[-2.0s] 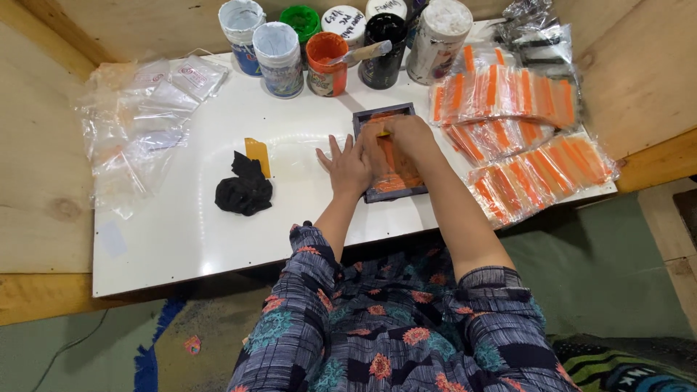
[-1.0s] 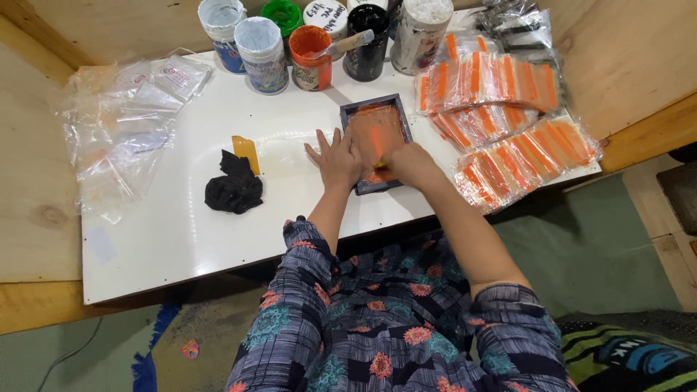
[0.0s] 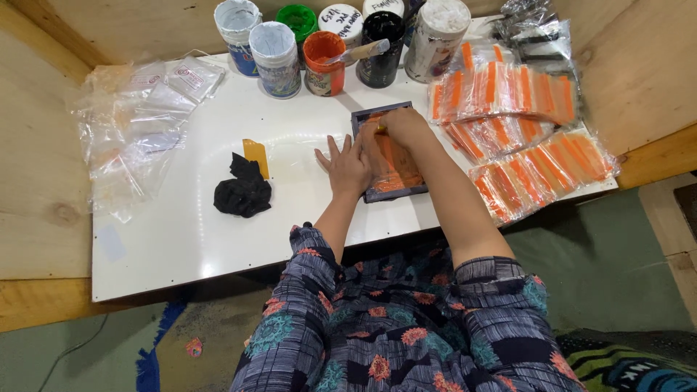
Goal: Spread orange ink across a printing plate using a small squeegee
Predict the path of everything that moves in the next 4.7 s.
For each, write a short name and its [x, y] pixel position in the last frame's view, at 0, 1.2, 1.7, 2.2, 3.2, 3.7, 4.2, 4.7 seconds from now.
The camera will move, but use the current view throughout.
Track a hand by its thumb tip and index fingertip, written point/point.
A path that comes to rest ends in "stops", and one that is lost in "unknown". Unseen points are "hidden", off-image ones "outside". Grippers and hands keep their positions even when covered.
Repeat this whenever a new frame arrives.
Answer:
small yellow squeegee: [381, 128] [399, 136] [385, 119] [386, 131] [405, 160] [402, 171] [398, 167] [404, 173]
right hand: [388, 124]/[384, 130] [405, 133]/[399, 122] [397, 124]/[384, 110] [389, 126]/[380, 121] [413, 160]/[412, 157] [408, 170]/[409, 171] [406, 164]/[403, 168] [411, 168]/[411, 173]

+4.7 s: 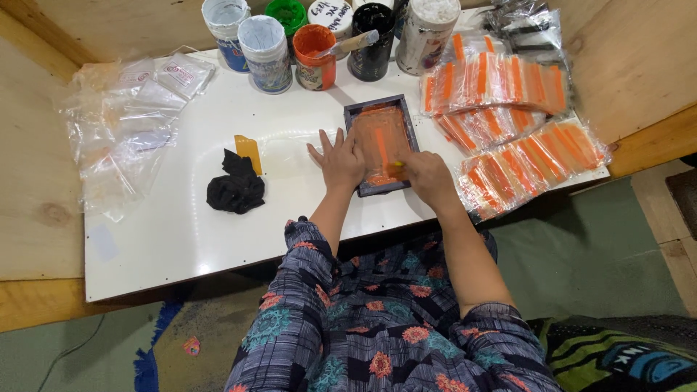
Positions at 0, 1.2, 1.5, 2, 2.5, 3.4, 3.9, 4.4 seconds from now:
small gray screen-printing frame with orange mesh: [382, 144] [382, 144] [382, 144] [382, 144] [383, 144] [382, 142] [386, 134] [410, 121]
small yellow squeegee: [395, 166] [395, 173] [399, 178] [406, 200] stops
left hand: [356, 146]/[353, 130] [356, 147]/[352, 129] [356, 148]/[353, 130] [351, 144]/[345, 127] [332, 155]/[319, 140] [335, 157]/[319, 143] [335, 158]/[319, 142] [325, 154]/[315, 138]
right hand: [403, 161]/[403, 166] [394, 168]/[392, 168] [394, 176]/[392, 172] [423, 161]/[427, 152] [417, 157]/[422, 156] [416, 157]/[419, 155] [416, 156]/[419, 155] [442, 144]/[442, 144]

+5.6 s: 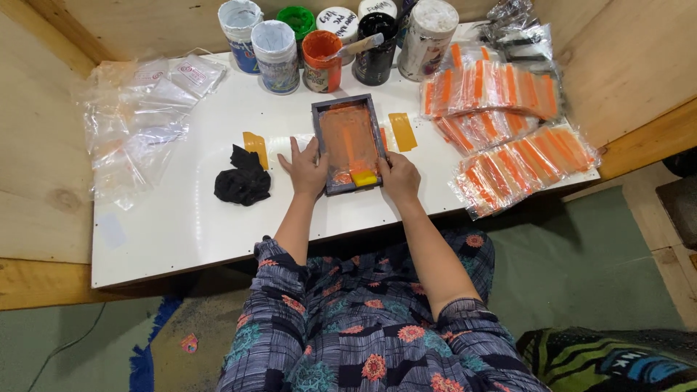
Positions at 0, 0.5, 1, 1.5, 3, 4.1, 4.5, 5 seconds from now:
left hand: [328, 154]/[317, 139] [329, 157]/[317, 141] [327, 156]/[318, 141] [322, 154]/[321, 138] [341, 157]/[326, 135] [343, 190]/[324, 131] stops
right hand: [379, 158]/[384, 156] [379, 157]/[384, 155] [380, 157]/[385, 154] [380, 158]/[382, 156] [387, 167]/[384, 156] [385, 168]/[381, 156] [386, 165]/[384, 153] [368, 180]/[369, 174]

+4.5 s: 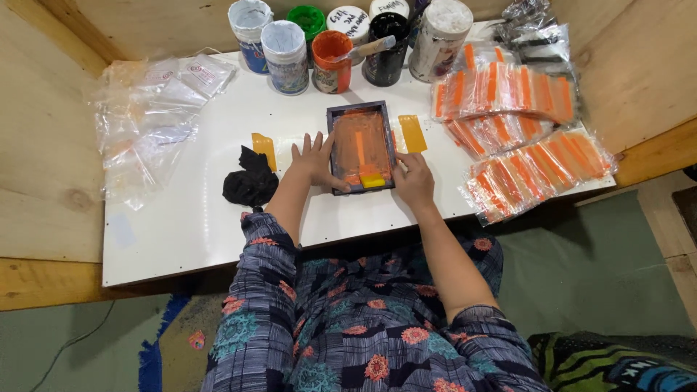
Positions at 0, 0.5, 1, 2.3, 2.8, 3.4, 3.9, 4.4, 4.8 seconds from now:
small yellow squeegee: [372, 181] [371, 178] [370, 162] [370, 143] [356, 138] [363, 170] [360, 128] [366, 169] [363, 131]
right hand: [397, 168]/[395, 156] [378, 184]/[380, 177] [379, 158]/[379, 161] [380, 140]/[382, 142] [363, 136]/[362, 134] [373, 171]/[370, 171] [367, 126]/[366, 128] [380, 172]/[373, 171] [371, 131]/[366, 131]

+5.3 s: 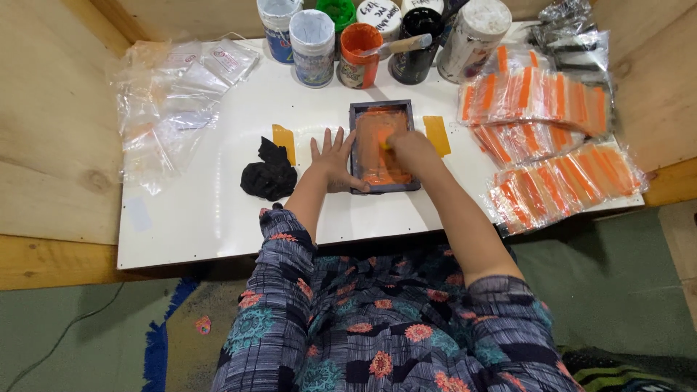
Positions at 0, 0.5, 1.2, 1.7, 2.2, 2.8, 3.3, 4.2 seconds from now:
small yellow squeegee: [387, 145] [384, 130] [376, 148] [380, 169] [382, 117] [381, 128] [380, 160] [385, 176]
right hand: [399, 149]/[393, 148] [397, 138]/[394, 139] [384, 154]/[381, 151] [393, 174]/[384, 169] [391, 115]/[383, 107] [384, 125]/[379, 119] [386, 158]/[376, 153] [397, 177]/[394, 180]

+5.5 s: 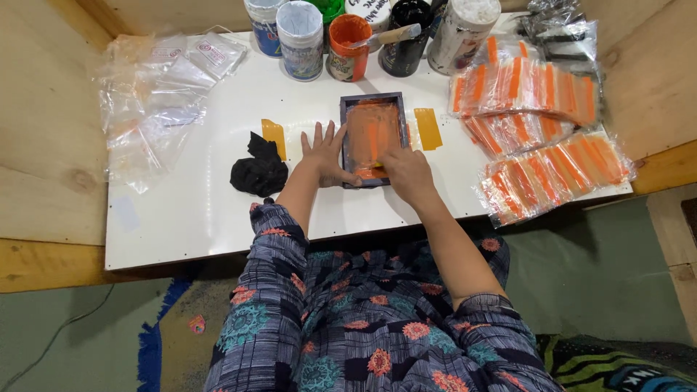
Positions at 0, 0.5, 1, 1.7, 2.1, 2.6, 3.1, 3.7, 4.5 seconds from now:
small yellow squeegee: [377, 164] [379, 168] [378, 164] [388, 136] [374, 111] [372, 113] [374, 103] [372, 118] [381, 105]
right hand: [386, 163]/[385, 166] [387, 163]/[384, 162] [386, 161]/[378, 159] [398, 131]/[391, 123] [380, 103]/[374, 97] [377, 111]/[370, 101] [380, 102]/[373, 93] [376, 110]/[370, 104] [387, 101]/[383, 93]

